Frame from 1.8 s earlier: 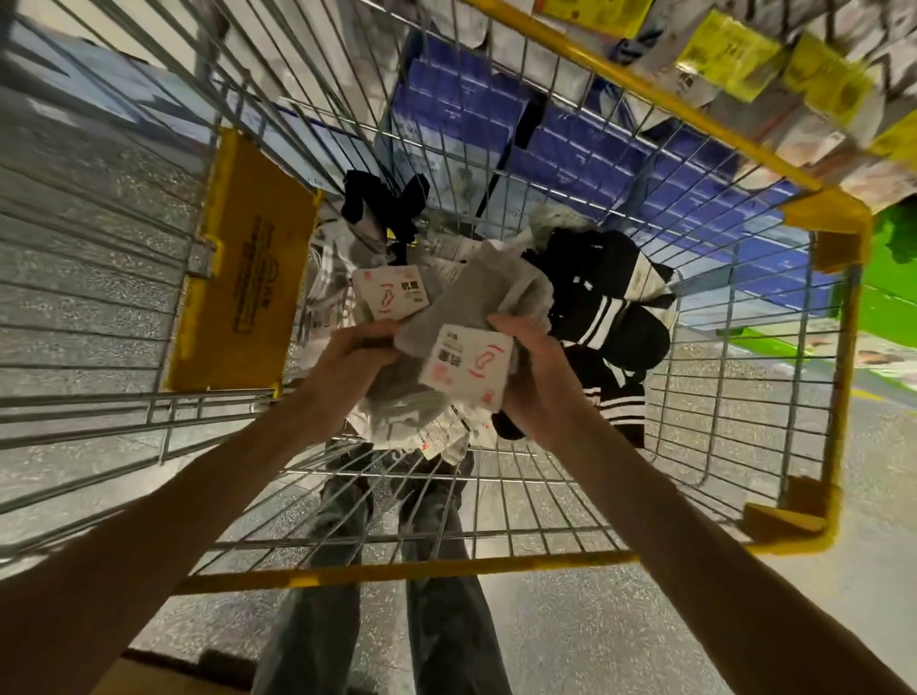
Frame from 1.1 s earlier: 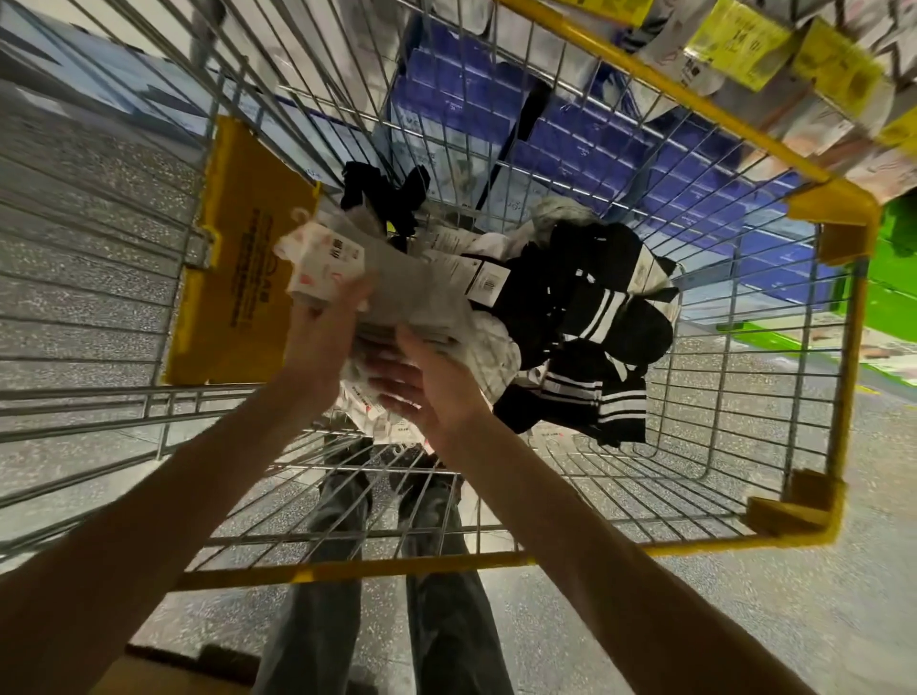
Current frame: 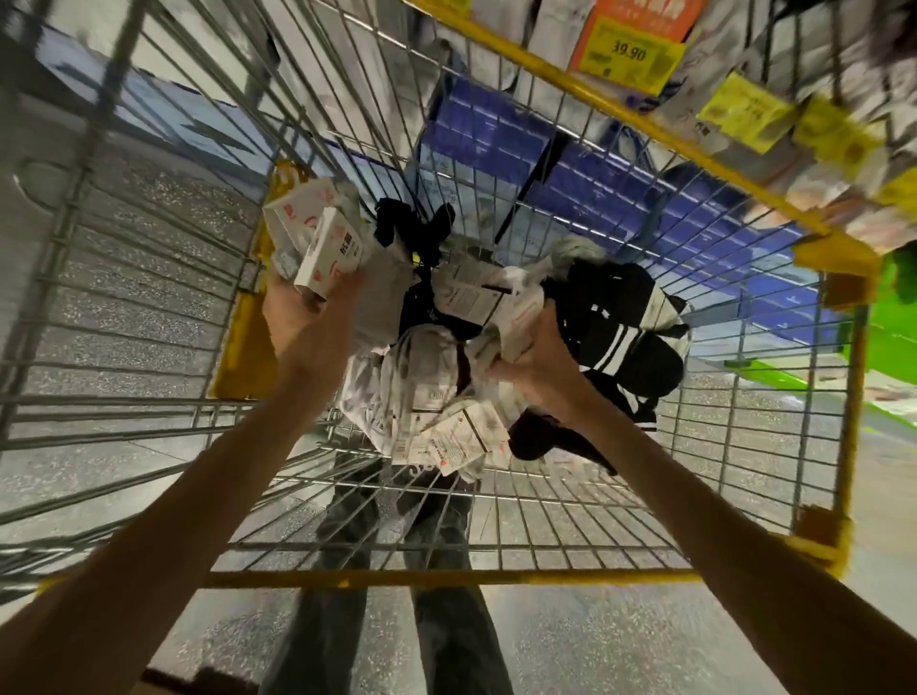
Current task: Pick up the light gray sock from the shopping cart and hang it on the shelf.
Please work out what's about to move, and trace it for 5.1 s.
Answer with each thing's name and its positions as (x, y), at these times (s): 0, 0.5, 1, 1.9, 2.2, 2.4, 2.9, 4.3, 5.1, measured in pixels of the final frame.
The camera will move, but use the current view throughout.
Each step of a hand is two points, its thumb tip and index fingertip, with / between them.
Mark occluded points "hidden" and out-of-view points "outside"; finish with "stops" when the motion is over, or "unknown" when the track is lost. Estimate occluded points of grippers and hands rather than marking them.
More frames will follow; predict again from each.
light gray sock pack: (330, 258) (543, 243) hidden hidden hidden hidden hidden hidden hidden
light gray sock pack: (361, 279) (577, 240) hidden hidden hidden hidden hidden hidden hidden
light gray sock pack: (509, 351) outside hidden hidden hidden hidden hidden hidden hidden
left hand: (363, 273)/(321, 261) (569, 238)/(573, 207) unknown
right hand: (481, 373)/(512, 314) outside/(818, 212) unknown

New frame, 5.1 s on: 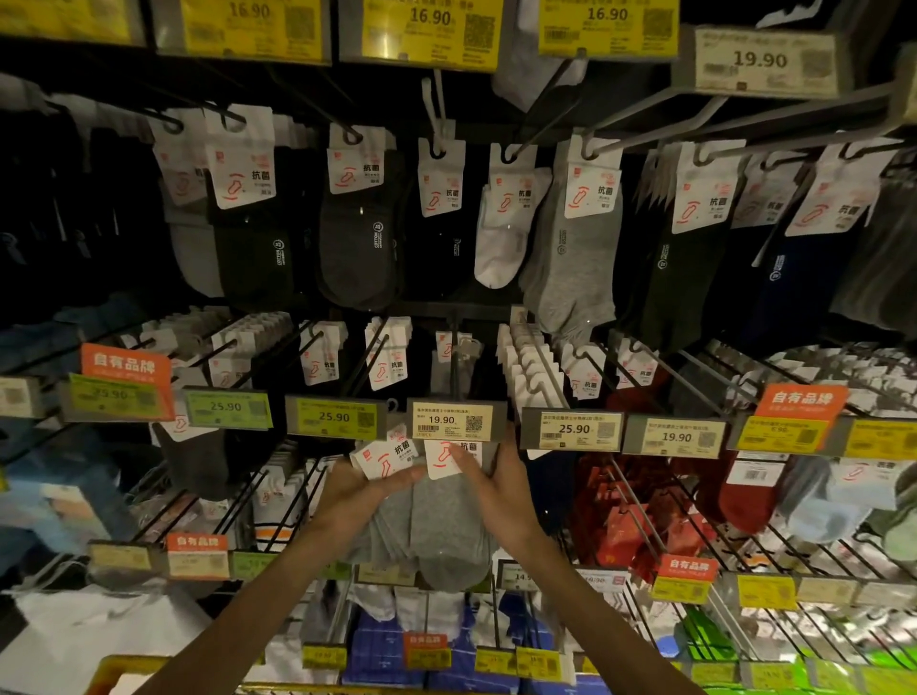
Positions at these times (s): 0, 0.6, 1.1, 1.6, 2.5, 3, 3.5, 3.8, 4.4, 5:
light gray sock pack: (367, 519) (343, 538) (361, 567) (379, 563) (374, 553) (384, 537) (386, 535) (387, 529) (377, 492) (392, 506)
light gray sock pack: (394, 509) (368, 521) (401, 557) (446, 566) (439, 548) (449, 533) (447, 529) (448, 521) (446, 466) (444, 388)
light gray sock pack: (453, 509) (434, 445) (450, 388) (450, 388) (450, 388) (450, 388) (450, 388) (450, 388) hidden hidden
left hand: (421, 476)/(410, 459) (384, 496)/(370, 479) (420, 503)/(414, 490) (434, 514)/(433, 512) (422, 507)/(423, 499) (430, 498)/(430, 488) (427, 495)/(429, 488) (429, 484)/(432, 479) (397, 470)/(394, 461) (397, 484)/(408, 463)
right hand: (456, 446)/(468, 420) (446, 455)/(461, 420) (408, 542)/(430, 502) (454, 532)/(477, 510) (448, 447)/(443, 441) (455, 433)/(462, 416) (452, 429)/(455, 418) (451, 434)/(454, 416) (459, 431)/(458, 424) (427, 431)/(432, 409)

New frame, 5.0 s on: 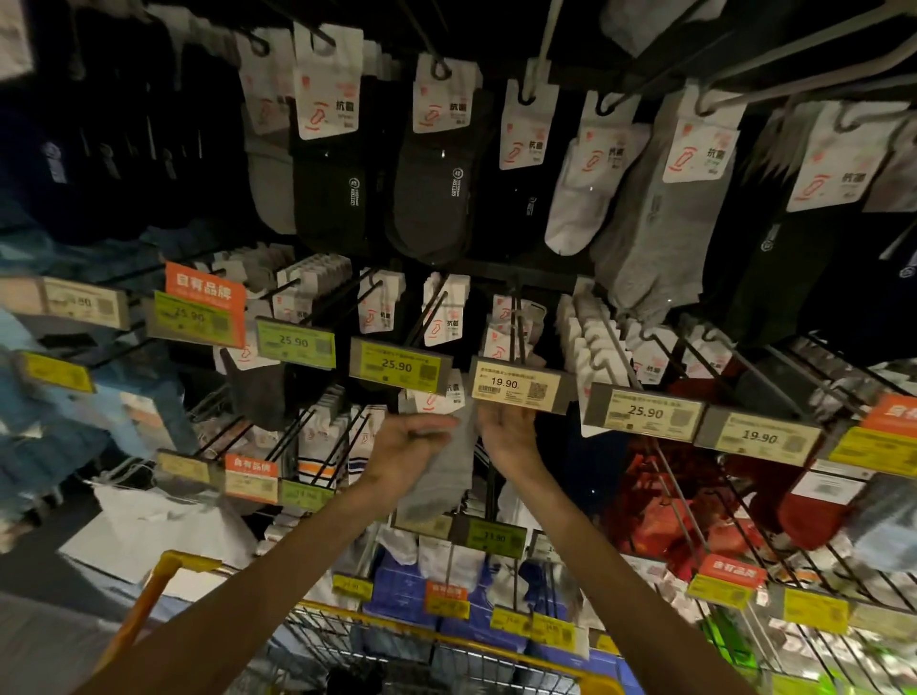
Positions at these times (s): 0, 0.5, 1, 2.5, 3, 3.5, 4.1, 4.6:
light gray sock pack: (438, 461) (470, 511) (483, 505) (485, 460) (497, 402) (506, 359) (478, 381) hidden
left hand: (445, 441)/(458, 423) (474, 511)/(489, 513) (474, 475)/(455, 442) (488, 403)/(494, 402) unknown
right hand: (481, 393)/(487, 373) (506, 434)/(500, 429) (518, 420)/(513, 412) (501, 428)/(506, 387) unknown

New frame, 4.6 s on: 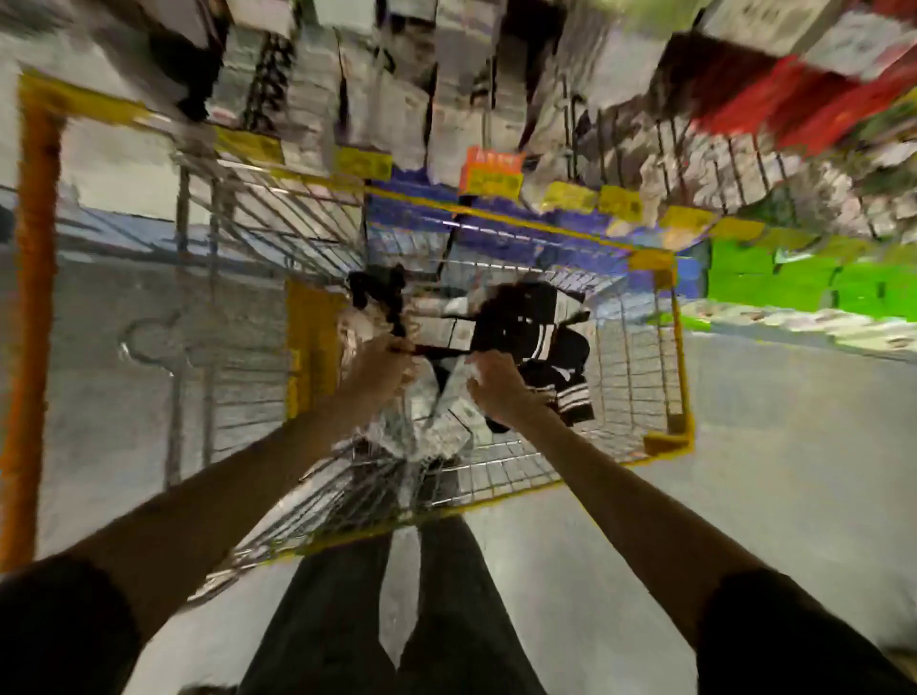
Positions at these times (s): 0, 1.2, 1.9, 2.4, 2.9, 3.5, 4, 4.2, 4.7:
light gray sock pack: (456, 401) (453, 392) (378, 402) (368, 401) (375, 379) (397, 388) (379, 380) (369, 383) (352, 378)
light gray sock pack: hidden (410, 400) (419, 398) (428, 403) (423, 377) (417, 378) (395, 382) (383, 385) (367, 379)
light gray sock pack: hidden hidden hidden (409, 419) (409, 419) (409, 419) (409, 419) (406, 401) (398, 400)
left hand: (403, 366)/(411, 359) (429, 392)/(424, 392) (384, 402)/(370, 387) (377, 406)/(349, 383) (390, 399)/(365, 362) (413, 423)/(405, 370) (394, 384)/(372, 359) (383, 391)/(363, 363) (367, 383)/(345, 360)
right hand: (468, 380)/(472, 365) (447, 383)/(449, 375) (403, 441)/(434, 382) (436, 391)/(426, 410) (437, 362)/(416, 385) (422, 377)/(403, 394) (427, 449)/(434, 404) (410, 445)/(432, 412) (420, 441)/(420, 418)

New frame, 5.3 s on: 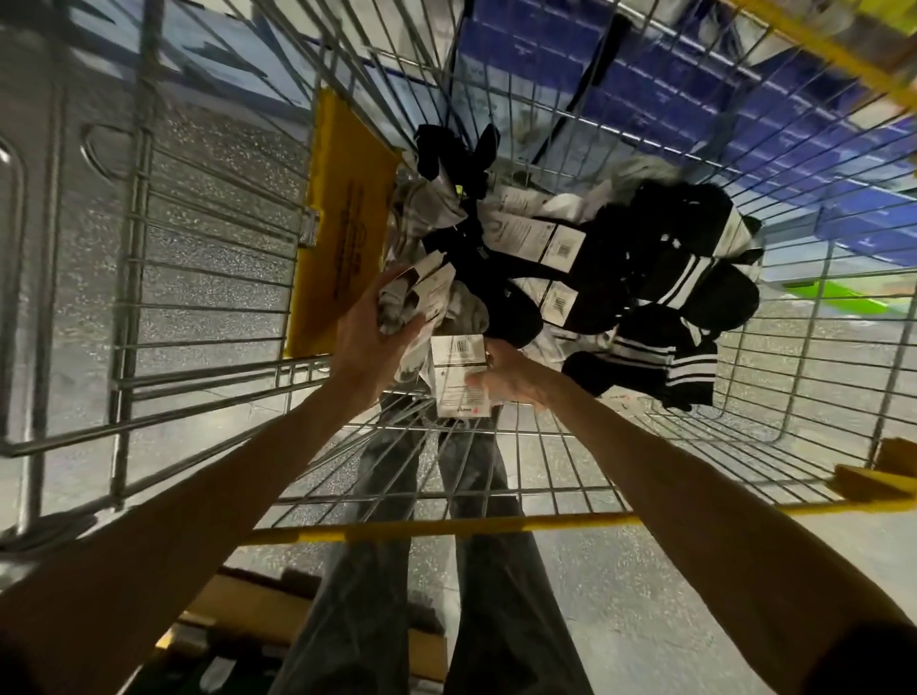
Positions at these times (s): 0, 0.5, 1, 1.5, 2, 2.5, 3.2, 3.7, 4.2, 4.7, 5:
light gray sock pack: (408, 298) (389, 272) (411, 176) hidden hidden hidden hidden hidden hidden hidden hidden
light gray sock pack: (431, 301) (417, 279) (452, 182) hidden hidden hidden hidden hidden hidden hidden hidden
light gray sock pack: (460, 351) (516, 273) (617, 123) hidden hidden hidden hidden hidden hidden hidden hidden
left hand: (424, 317)/(402, 271) (420, 282)/(396, 256) (463, 217)/(427, 178) unknown
right hand: (468, 385)/(460, 361) (521, 282)/(518, 273) (490, 202)/(555, 249) unknown

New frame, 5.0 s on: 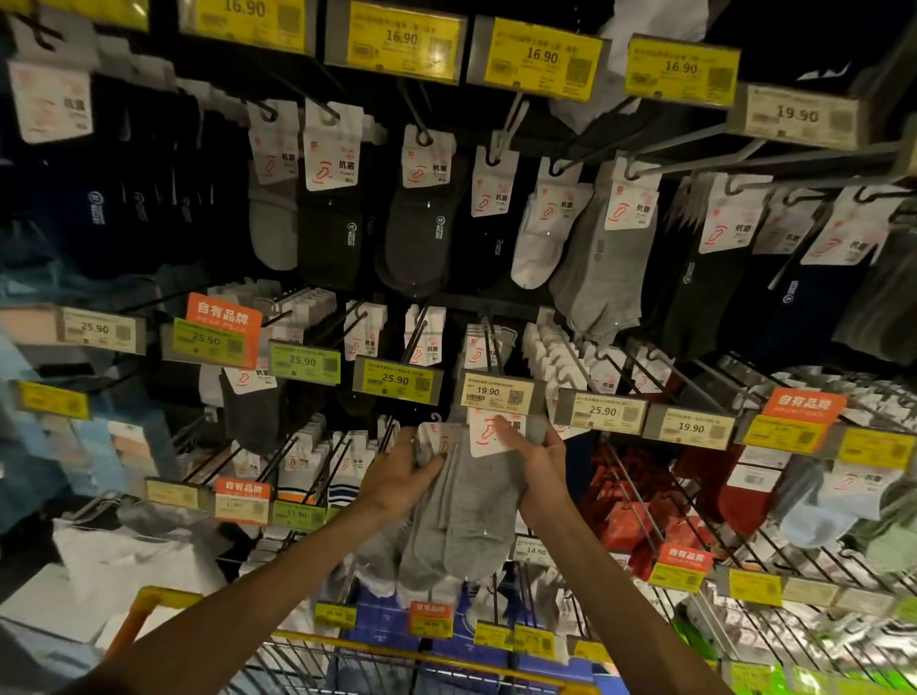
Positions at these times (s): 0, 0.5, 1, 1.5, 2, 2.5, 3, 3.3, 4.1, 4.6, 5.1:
light gray sock pack: (387, 520) (379, 516) (378, 514) (392, 523) (408, 521) (399, 500) (397, 503) (399, 503) (401, 501) (398, 487) (430, 493)
light gray sock pack: (428, 509) (419, 502) (411, 492) (446, 512) (466, 525) (476, 485) (479, 478) (480, 480) (476, 477) (471, 468) (482, 422)
light gray sock pack: (484, 492) (475, 470) (482, 423) (484, 361) stops
left hand: (441, 453)/(429, 436) (432, 453)/(413, 427) (412, 452)/(388, 414) (447, 466)/(433, 421) (450, 459)/(432, 420) (407, 439)/(387, 413) (408, 445)/(389, 417) (411, 443)/(392, 416) (411, 443)/(396, 415) (404, 429)/(384, 405) (439, 440)/(438, 433)
right hand: (491, 425)/(499, 415) (486, 406)/(496, 395) (522, 399)/(504, 408) (449, 451)/(471, 433) (488, 455)/(500, 455) (500, 422)/(507, 406) (500, 420)/(510, 404) (503, 421)/(508, 408) (492, 417)/(500, 394) (495, 403)/(503, 391) (496, 413)/(501, 403)

